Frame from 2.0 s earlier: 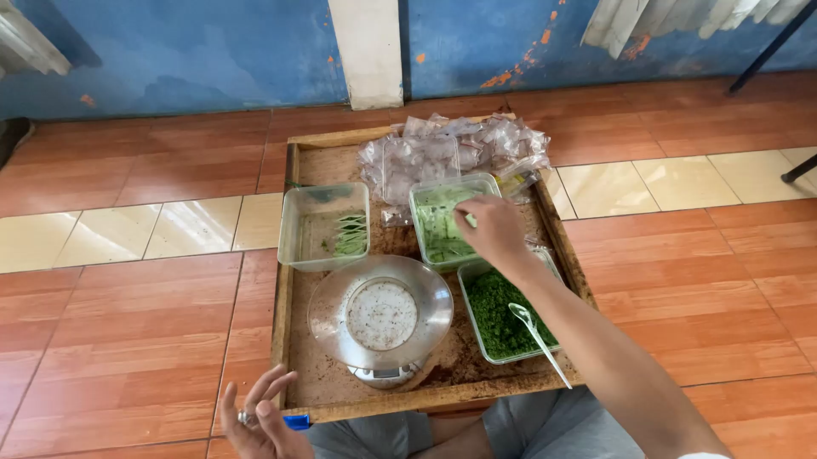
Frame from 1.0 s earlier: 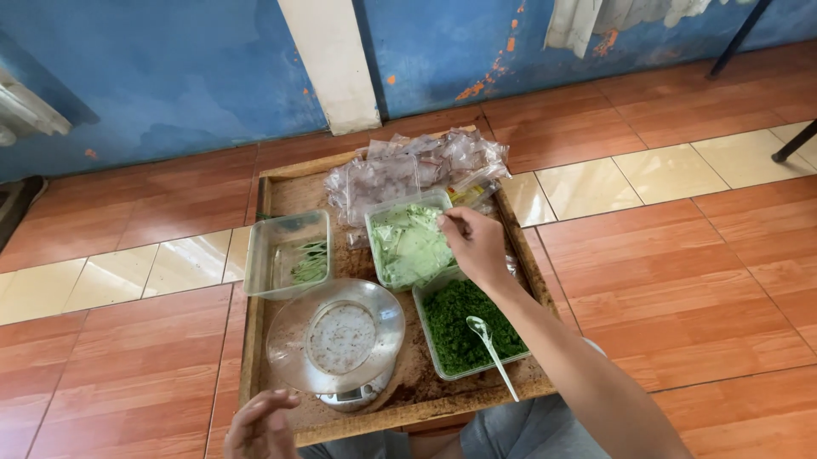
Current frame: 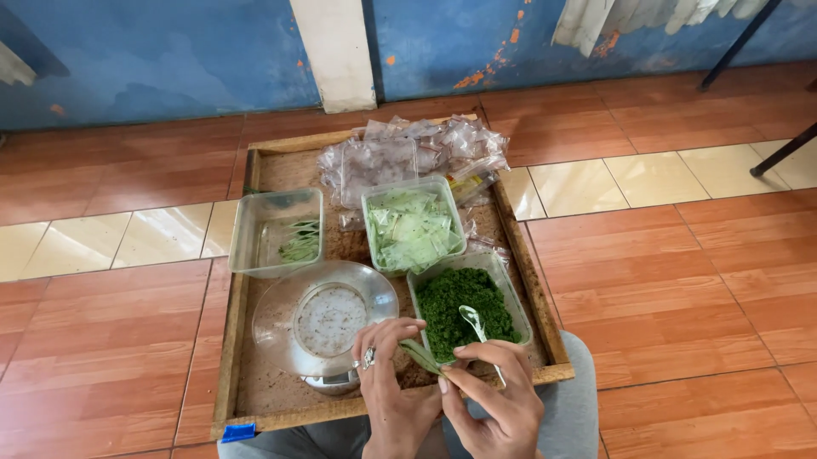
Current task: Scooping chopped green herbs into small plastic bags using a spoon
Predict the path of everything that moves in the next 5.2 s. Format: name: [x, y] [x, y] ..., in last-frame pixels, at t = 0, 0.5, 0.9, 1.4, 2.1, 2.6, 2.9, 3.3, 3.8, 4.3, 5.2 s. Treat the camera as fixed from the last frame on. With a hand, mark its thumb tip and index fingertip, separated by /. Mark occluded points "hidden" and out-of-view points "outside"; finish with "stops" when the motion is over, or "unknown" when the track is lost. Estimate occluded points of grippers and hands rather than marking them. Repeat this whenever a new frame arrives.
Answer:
white plastic spoon: [484, 339] [484, 339] [484, 339] [484, 339] [484, 339] [499, 314] [502, 317] [502, 324] [506, 320] [527, 318] [513, 328]
small green-tinted plastic bag: [421, 356] [400, 390] [436, 364] [454, 344] [427, 362] [434, 372] [429, 369] [428, 369] [430, 365] [444, 360] [482, 324]
left hand: [448, 360]/[417, 331] [431, 389]/[407, 364] [450, 367]/[444, 343] [479, 350]/[461, 319] [460, 354]/[447, 346] [464, 365]/[456, 354] [457, 359]/[449, 355] [466, 364]/[442, 352] [460, 357]/[449, 334] [480, 353]/[468, 351] [519, 336]/[510, 314]
right hand: [446, 373]/[442, 369] [404, 412]/[409, 393] [439, 374]/[447, 375] [451, 385]/[468, 357] [509, 386]/[507, 334] [502, 323]/[501, 312] [509, 317]/[507, 322] [511, 316]/[510, 322] [524, 309]/[514, 313] [552, 304]/[541, 316] [514, 331]/[506, 336]

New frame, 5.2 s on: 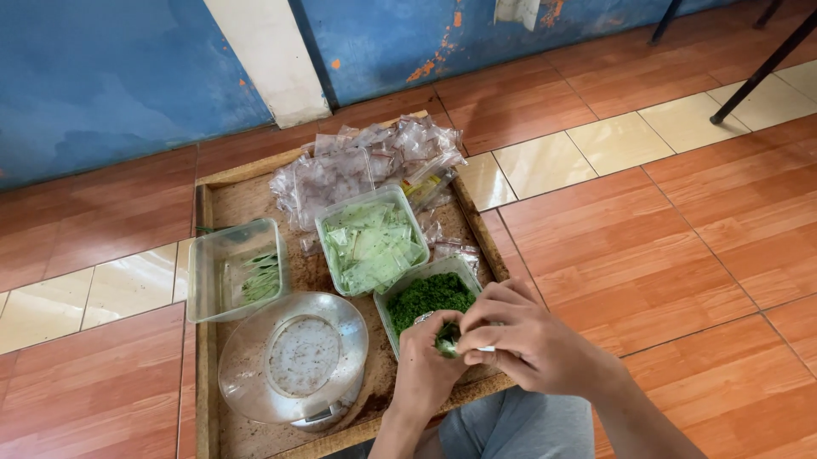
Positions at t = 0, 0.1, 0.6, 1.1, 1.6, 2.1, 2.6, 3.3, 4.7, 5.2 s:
white plastic spoon: [467, 348] [476, 341] [462, 356] [514, 302] [473, 302] [464, 317] [478, 311] [493, 299] [460, 352] [474, 342]
small green-tinted plastic bag: [447, 339] [452, 342] [441, 344] [424, 345] [409, 355] [409, 356] [413, 354] [418, 354] [437, 336] [436, 345]
left hand: [486, 345]/[473, 324] [490, 344]/[473, 330] [468, 343]/[469, 336] [456, 344]/[443, 343] [444, 348]/[431, 344] [446, 347]/[433, 344] [450, 348]/[435, 344] [453, 349]/[441, 344] [479, 355]/[461, 312] [469, 351]/[453, 317]
right hand: [467, 353]/[461, 359] [484, 343]/[473, 349] [457, 355]/[451, 363] [542, 298]/[533, 304] [481, 292]/[481, 301] [471, 304]/[470, 315] [494, 296]/[488, 308] [516, 280]/[511, 293] [458, 347]/[449, 361] [484, 348]/[481, 345]

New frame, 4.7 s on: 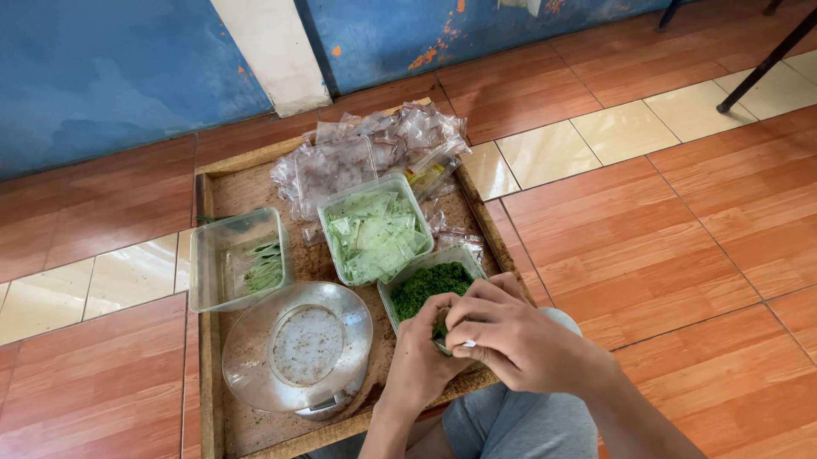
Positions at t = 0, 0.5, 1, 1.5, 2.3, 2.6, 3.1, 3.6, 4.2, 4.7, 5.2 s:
white plastic spoon: [467, 343] [483, 332] [483, 284] [479, 287] [499, 274] [500, 269] [470, 327] [458, 329] [528, 273] [492, 306] [479, 301]
small green-tinted plastic bag: [442, 326] [440, 336] [410, 333] [409, 334] [423, 332] [444, 325] [439, 321] [432, 324] [433, 342] [414, 345] [409, 329]
left hand: [484, 345]/[466, 302] [473, 342]/[458, 308] [445, 329]/[423, 297] [446, 330]/[430, 316] [455, 329]/[434, 297] [477, 324]/[447, 282] [478, 328]/[444, 275] [461, 327]/[439, 283] [439, 318]/[394, 268] [395, 317]/[374, 254] [441, 322]/[388, 265]
right hand: [464, 337]/[455, 352] [492, 339]/[488, 336] [492, 278]/[491, 285] [489, 275]/[486, 287] [522, 255]/[514, 260] [524, 251]/[515, 269] [469, 327]/[459, 334] [454, 329]/[454, 334] [547, 273]/[539, 272] [497, 301]/[509, 322] [484, 290]/[482, 298]

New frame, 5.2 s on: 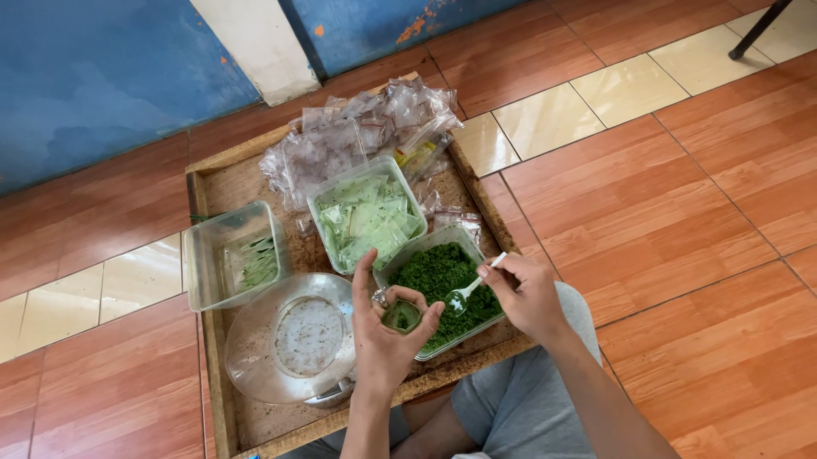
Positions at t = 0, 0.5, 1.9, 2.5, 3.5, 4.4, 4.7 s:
white plastic spoon: [476, 282] [470, 290] [454, 310] [447, 308] [472, 307] [455, 342] [455, 342]
small green-tinted plastic bag: [402, 316] [400, 311] [435, 311] [433, 309] [421, 336] [454, 269] [461, 277]
left hand: [435, 306]/[376, 252] [433, 301]/[367, 248] [478, 313]/[421, 240] [468, 311]/[417, 242] [410, 314]/[379, 242] [445, 316]/[422, 275] [455, 331]/[416, 269]
right hand: [480, 269]/[480, 277] [474, 278]/[470, 285] [449, 321]/[441, 323] [443, 314]/[440, 321] [469, 365]/[454, 299] [467, 317]/[474, 299] [464, 318]/[470, 301]

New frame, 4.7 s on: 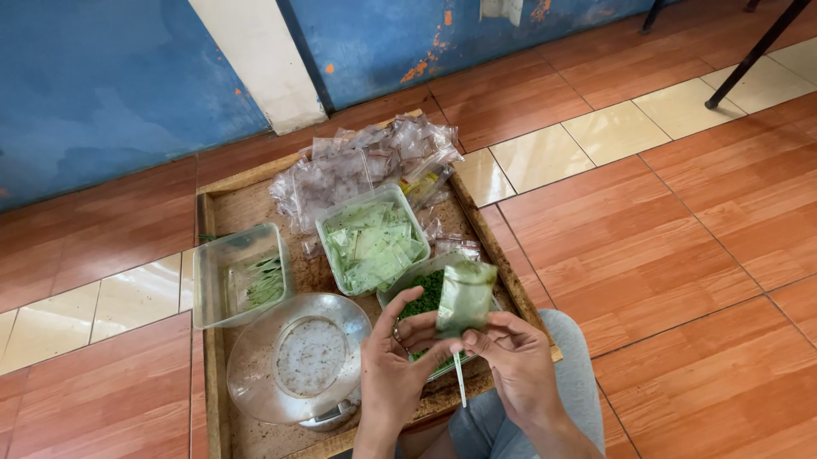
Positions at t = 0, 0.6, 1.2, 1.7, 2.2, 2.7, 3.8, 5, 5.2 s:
white plastic spoon: [457, 362] [457, 362] [461, 330] [477, 302] [482, 313] [483, 312] [468, 353] [490, 332] [490, 336]
small green-tinted plastic bag: [465, 298] [422, 345] [398, 330] [393, 331] [400, 329] [405, 329] [443, 333] [402, 352] [400, 351]
left hand: [459, 348]/[423, 289] [446, 330]/[435, 304] [431, 322]/[404, 291] [427, 324]/[398, 290] [430, 323]/[401, 288] [434, 322]/[404, 285] [478, 336]/[446, 285] [411, 320]/[376, 272] [422, 341]/[400, 277]
right hand: [466, 339]/[472, 322] [444, 374]/[436, 355] [464, 349]/[459, 344] [486, 293]/[485, 296] [495, 297]/[491, 308] [494, 297]/[491, 301] [458, 356]/[455, 359] [489, 336]/[515, 283] [424, 367]/[423, 334]

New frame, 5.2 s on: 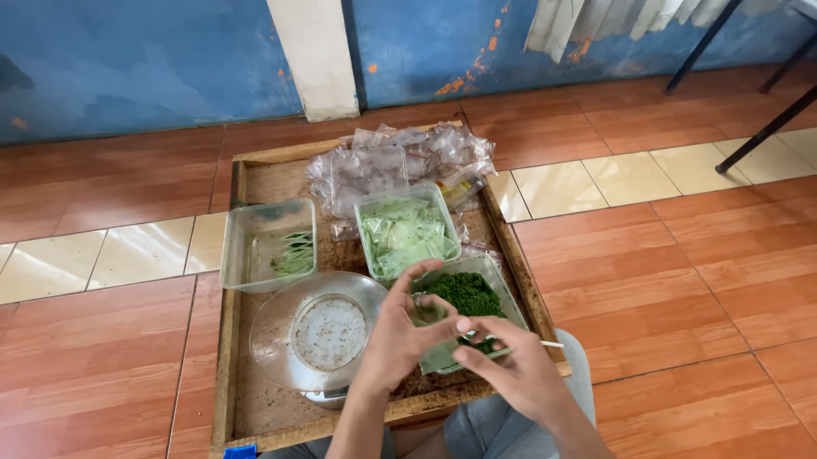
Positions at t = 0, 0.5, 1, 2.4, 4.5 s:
small green-tinted plastic bag: [435, 335] [368, 343] [345, 370] [284, 260] hidden
left hand: [463, 327]/[445, 267] [292, 343]/[266, 287] [112, 415]/[80, 413] [240, 383]/[223, 378] unknown
right hand: [457, 354]/[453, 326] [373, 357]/[370, 344] [390, 387]/[364, 358] [298, 247]/[290, 238] [453, 300]/[456, 300]

